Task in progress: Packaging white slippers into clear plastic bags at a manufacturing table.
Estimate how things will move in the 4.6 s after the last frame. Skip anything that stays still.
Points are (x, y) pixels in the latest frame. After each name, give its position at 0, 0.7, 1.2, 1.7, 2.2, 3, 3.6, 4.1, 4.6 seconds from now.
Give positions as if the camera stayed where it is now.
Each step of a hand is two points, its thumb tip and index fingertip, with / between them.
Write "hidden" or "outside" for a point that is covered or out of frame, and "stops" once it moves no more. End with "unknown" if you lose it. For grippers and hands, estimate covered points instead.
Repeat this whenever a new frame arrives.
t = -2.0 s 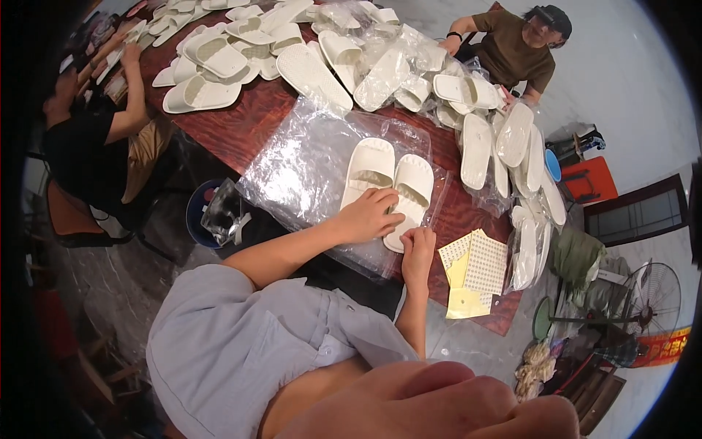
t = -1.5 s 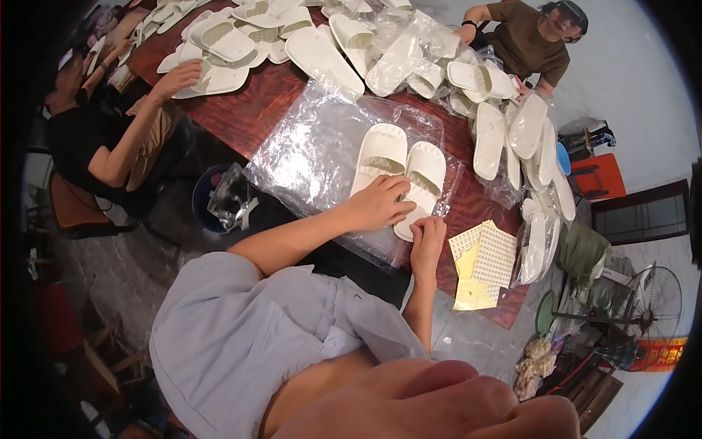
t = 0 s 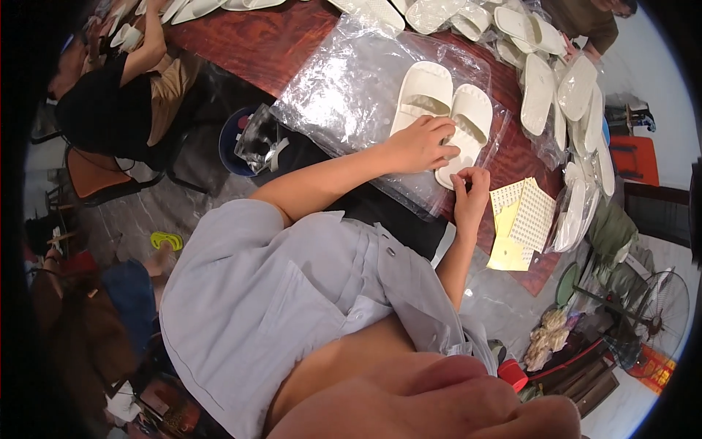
pair of white slippers: (442, 119) (443, 119) (445, 122) (445, 121) (451, 74) (345, 24) (246, 5) stops
left hand: (445, 165)/(455, 155) (443, 162)/(456, 152) (458, 142)/(480, 125) (458, 111)/(472, 90) (463, 59)/(476, 43) outside (436, 133)/(449, 120) (437, 135)/(460, 120) (441, 136)/(465, 121)
right hand: (454, 179)/(463, 177) (453, 178)/(465, 169) (458, 175)/(465, 171) (440, 167)/(470, 151) (421, 165)/(436, 141) (421, 169)/(434, 145) (419, 165)/(434, 142) (526, 135)/(539, 107) (573, 119)/(579, 104)

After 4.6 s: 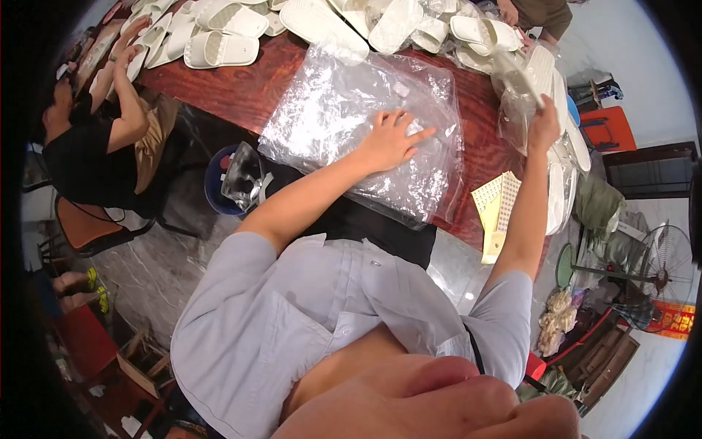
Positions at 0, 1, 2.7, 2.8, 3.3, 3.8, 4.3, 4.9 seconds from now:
pair of white slippers: (518, 88) (384, 103) (371, 115) (370, 115) (366, 125) (387, 122) (437, 146) (443, 152)
clear plastic bag: (518, 101) (392, 114) (378, 124) (376, 124) (372, 126) (370, 123) (376, 140) (388, 150)
left hand: (416, 150)/(436, 132) (417, 153)/(418, 140) (314, 101)/(310, 101) (311, 98)/(307, 100) (306, 102)/(305, 103) (304, 103)/(301, 103) (296, 104)/(292, 102) (405, 155)/(413, 122)
right hand: (538, 108)/(541, 93) (441, 104)/(434, 100) (430, 130)/(421, 115) (436, 137)/(425, 117) (404, 154)/(392, 143) (392, 135)/(384, 122) (440, 157)/(441, 150) (449, 154)/(438, 138)

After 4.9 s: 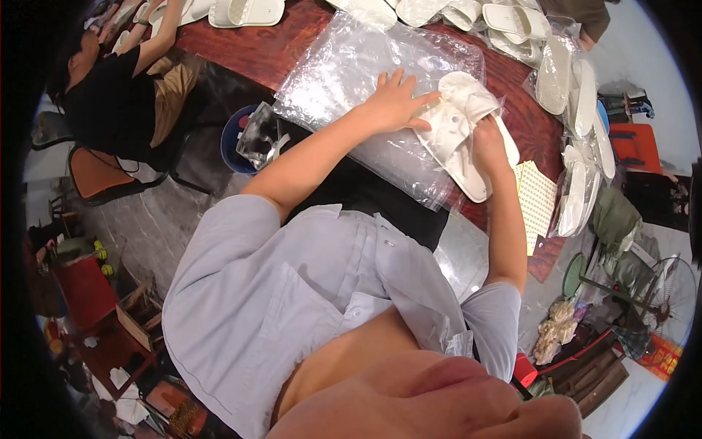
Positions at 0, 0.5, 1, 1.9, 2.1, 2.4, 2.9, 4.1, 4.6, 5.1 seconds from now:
pair of white slippers: (466, 132) (531, 159) (332, 129) (445, 106) stops
clear plastic bag: (406, 115) (429, 121) (453, 106) (392, 103) stops
left hand: (426, 129)/(439, 97) (430, 141)/(445, 106) (437, 139)/(451, 109) (388, 105)/(402, 82) (373, 99)/(384, 72) (356, 100)/(361, 79) (384, 8)/outside (412, 102)/(422, 85) stops
right hand: (472, 135)/(462, 117) (541, 171)/(537, 156) (379, 130)/(386, 110) (447, 105)/(449, 94) (444, 123)/(445, 113) (406, 141)/(411, 136) (411, 143)/(415, 139) (403, 143)/(410, 138) stops

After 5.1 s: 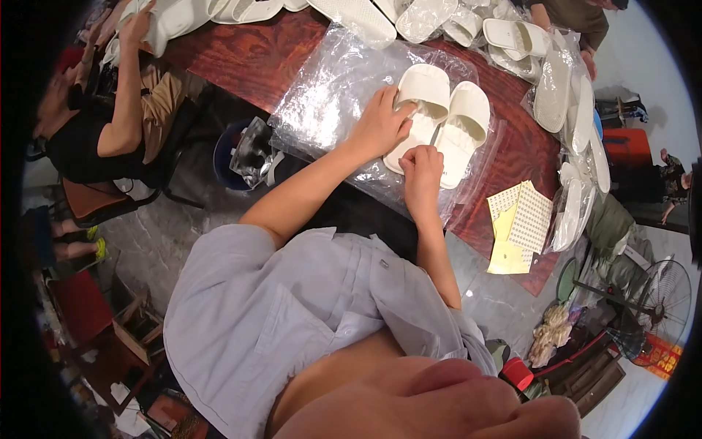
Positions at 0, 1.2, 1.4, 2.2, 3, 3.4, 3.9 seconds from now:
pair of white slippers: (439, 125) (439, 127) (437, 127) (439, 121) (468, 106) outside (239, 32)
white slipper with textured sole: (356, 18) (356, 18) (356, 18) (356, 18) (356, 18) (356, 18) outside
left hand: (408, 124)/(415, 107) (409, 123)/(418, 106) (407, 123)/(417, 104) (407, 121)/(414, 102) (429, 171)/(448, 149) (429, 173)/(449, 156) (428, 177)/(447, 158)
right hand: (401, 165)/(407, 159) (404, 164)/(412, 158) (412, 162)/(417, 153) (436, 142)/(441, 134) (471, 101)/(479, 95) outside (351, 34)/outside

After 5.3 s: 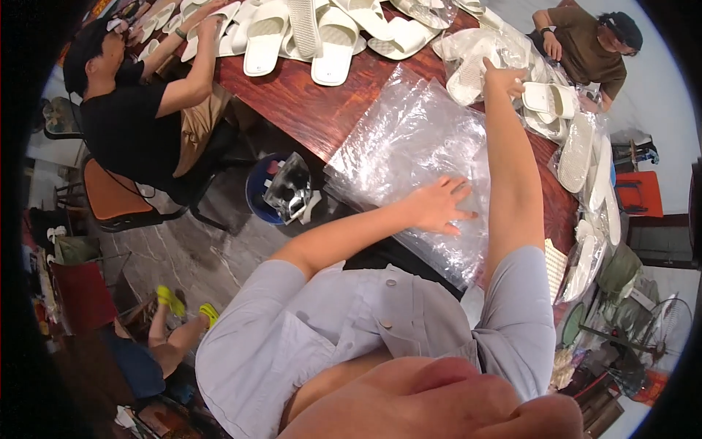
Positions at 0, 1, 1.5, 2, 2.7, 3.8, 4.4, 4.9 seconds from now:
pair of white slippers: (483, 71) (544, 134) (469, 185) (470, 178) (453, 173) (430, 179) (480, 216) (480, 217)
clear plastic bag: (486, 64) (556, 142) (480, 197) (493, 194) (480, 178) (453, 188) (452, 178) (461, 200)
left hand: (458, 235)/(474, 217) (460, 229)/(480, 213) (459, 219)/(472, 198) (456, 224)/(465, 200) (446, 245)/(474, 221) (450, 142)/(453, 133) (436, 161)/(444, 143) (469, 188)/(495, 164)
right hand: (482, 60)/(529, 69) (604, 112)/(594, 89) (488, 200)/(485, 187) (536, 233)/(536, 223) (457, 185)/(446, 172) (422, 183)/(422, 179) (482, 229)/(482, 218) (477, 234)/(483, 223)

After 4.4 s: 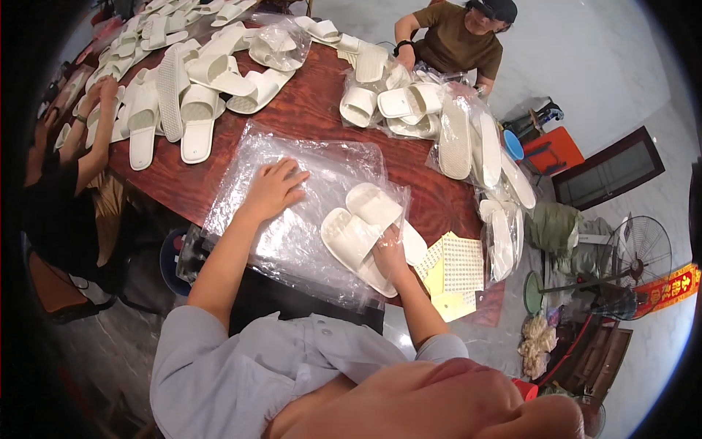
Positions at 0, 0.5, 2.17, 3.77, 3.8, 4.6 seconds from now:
pair of white slippers: (371, 234) (374, 235) (277, 193) (348, 202) stops
clear plastic bag: (324, 209) (324, 225) (300, 200) (306, 215) stops
left hand: (303, 197)/(307, 178) (331, 212)/(348, 180) (299, 192)/(318, 178) (334, 231)/(346, 216) (333, 234)/(343, 221) (321, 225)/(325, 215)
right hand: (374, 245)/(370, 235) (374, 252)/(376, 240) (304, 191)/(303, 182) (369, 238)/(371, 230) (375, 237)/(377, 229) (364, 224)/(367, 221)

